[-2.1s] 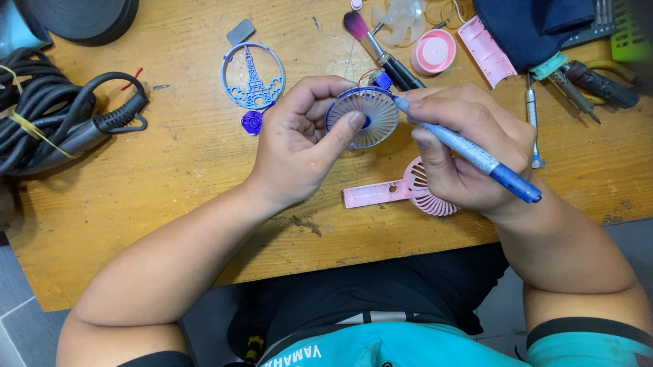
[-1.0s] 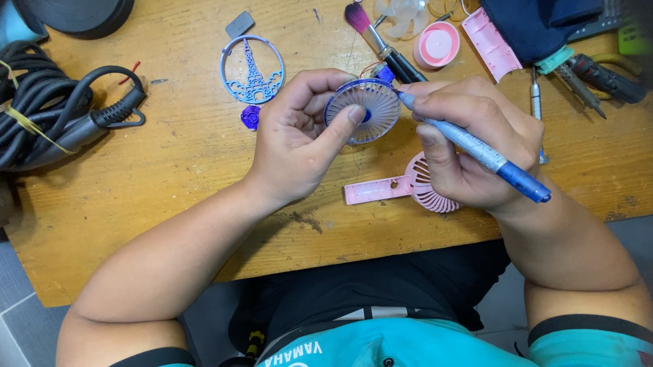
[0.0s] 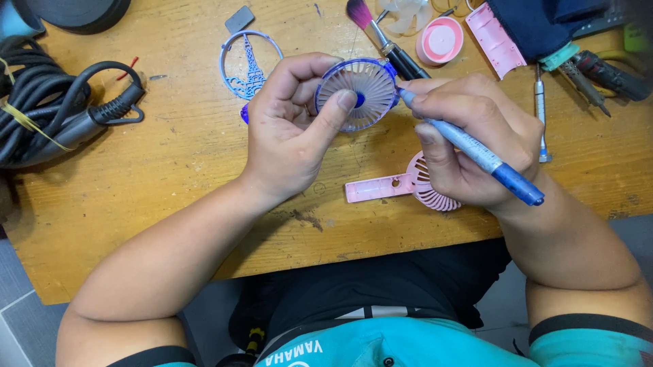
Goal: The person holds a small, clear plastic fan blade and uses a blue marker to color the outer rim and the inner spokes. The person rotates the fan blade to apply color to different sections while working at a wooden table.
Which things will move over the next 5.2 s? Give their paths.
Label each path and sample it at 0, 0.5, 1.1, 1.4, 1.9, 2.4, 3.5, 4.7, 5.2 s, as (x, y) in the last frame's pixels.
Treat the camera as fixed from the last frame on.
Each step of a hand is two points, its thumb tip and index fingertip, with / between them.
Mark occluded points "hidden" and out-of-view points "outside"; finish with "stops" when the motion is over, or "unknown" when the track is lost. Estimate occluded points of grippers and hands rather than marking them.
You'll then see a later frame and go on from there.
round clear fan grille with blue rim: (356, 95) (359, 93) (359, 108) (357, 107) (356, 103) (355, 101) (347, 90) (355, 100) (353, 97)
blue marker pen: (470, 147) (470, 139) (456, 142) (457, 143) (460, 144) (465, 142) (457, 142) stops
left hand: (348, 99)/(334, 69) (356, 104)/(337, 65) (364, 112)/(363, 73) (361, 108)/(358, 73) (359, 106)/(350, 68) (356, 103)/(344, 66) (348, 95)/(328, 54) (360, 105)/(349, 89) (358, 102)/(342, 88)

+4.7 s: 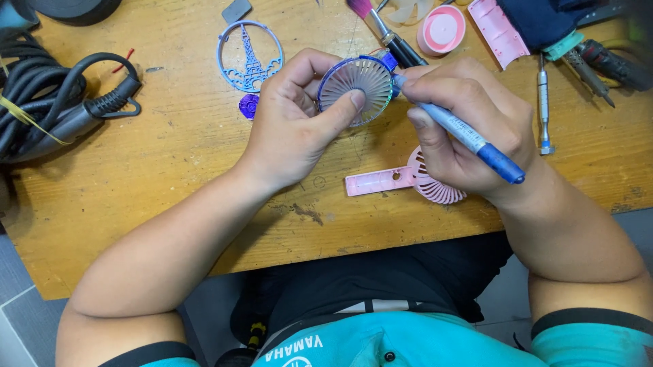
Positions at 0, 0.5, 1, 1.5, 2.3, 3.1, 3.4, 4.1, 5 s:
left hand: (361, 95)/(349, 80) (358, 93)/(342, 78) (355, 92)/(336, 75) (356, 92)/(336, 78) (355, 93)/(334, 84) (354, 89)/(347, 54) (358, 95)/(351, 77) (362, 101)/(340, 81) (354, 94)/(329, 75)

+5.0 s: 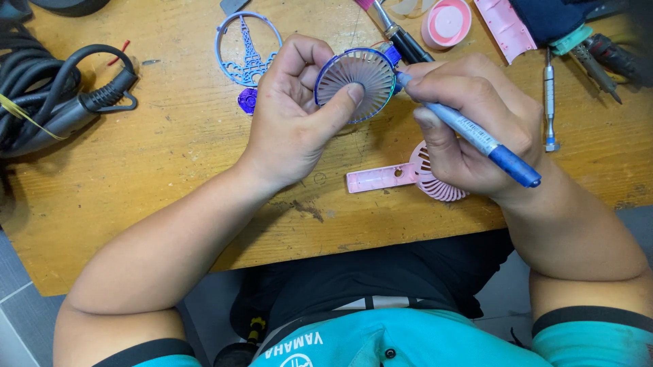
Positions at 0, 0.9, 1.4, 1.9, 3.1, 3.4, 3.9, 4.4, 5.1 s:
round clear fan grille with blue rim: (355, 87) (355, 85) (354, 86) (353, 85) (363, 100) (350, 90) stops
blue marker pen: (467, 128) (472, 131) (465, 137) (464, 143) (531, 69) (523, 90) (507, 97) (493, 104) (487, 110)
left hand: (357, 88)/(331, 69) (355, 88)/(329, 68) (354, 91)/(329, 70) (352, 89)/(328, 70) (363, 102)/(367, 75) (353, 90)/(355, 64) stops
right hand: (422, 110)/(416, 85) (423, 112)/(417, 89) (420, 121)/(414, 93) (420, 126)/(413, 100) (456, 70)/(459, 60) (440, 95)/(447, 77) (423, 95)/(432, 76) (415, 96)/(420, 79) (412, 99)/(418, 85)

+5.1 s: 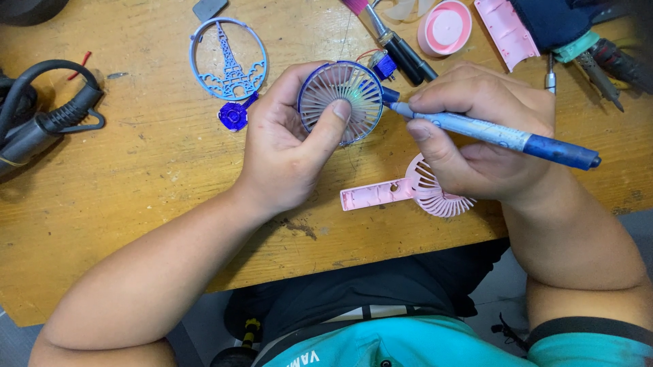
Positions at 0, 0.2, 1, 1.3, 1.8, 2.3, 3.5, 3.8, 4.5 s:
right hand: (409, 119)/(415, 102) (408, 119)/(414, 105) (405, 123)/(409, 111) (403, 126)/(409, 112) (404, 122)/(411, 105) (402, 128)/(408, 116) (400, 126)/(408, 111) (408, 128)/(415, 111) (400, 125)/(408, 108)

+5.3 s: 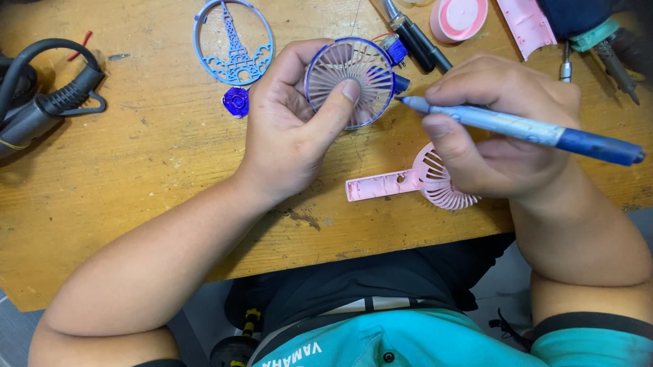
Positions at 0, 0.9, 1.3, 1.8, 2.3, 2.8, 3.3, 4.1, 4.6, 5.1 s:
blue marker pen: (519, 127) (521, 113) (520, 115) (525, 117) (517, 117) (518, 115) (514, 121) (515, 122) (509, 126) (510, 126)
left hand: (351, 86)/(340, 54) (357, 89)/(346, 36) stops
right hand: (429, 112)/(433, 97) (426, 102)/(436, 79) (427, 102)/(437, 82) (428, 103)/(436, 82) (422, 104)/(433, 87) (424, 102)/(434, 82) (420, 110)/(431, 91) (421, 112)/(428, 92) (417, 116)/(425, 100) (417, 119)/(424, 100)

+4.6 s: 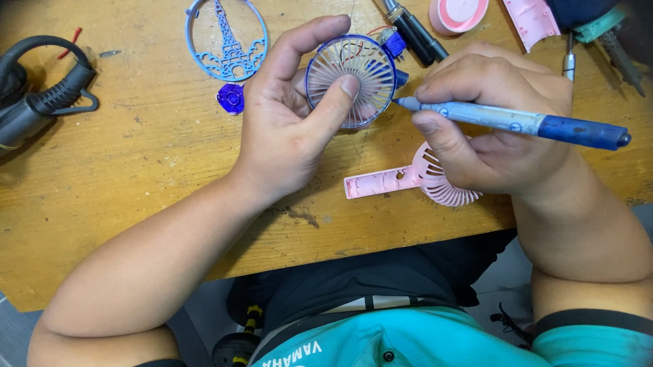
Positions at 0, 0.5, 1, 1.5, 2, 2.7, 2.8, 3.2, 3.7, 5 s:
blue marker pen: (511, 119) (512, 120) (510, 122) (506, 126) (499, 129) (499, 130) (496, 132) (541, 95) (574, 73) (522, 102)
left hand: (351, 80)/(339, 25) (351, 80)/(339, 25) (351, 79)/(339, 24) (351, 79)/(340, 23) (352, 81)/(340, 24) (352, 78)/(338, 24) (351, 78)/(338, 22) (359, 85)/(327, 43) (357, 83)/(338, 57) (356, 80)/(349, 49)
right hand: (416, 110)/(423, 94) (416, 113)/(423, 94) (415, 118)/(422, 95) (412, 119)/(420, 98) (409, 126)/(414, 103) (409, 126)/(414, 105) (408, 129)/(412, 107) (457, 80)/(470, 60) (481, 67)/(496, 42) (429, 88)/(435, 69)

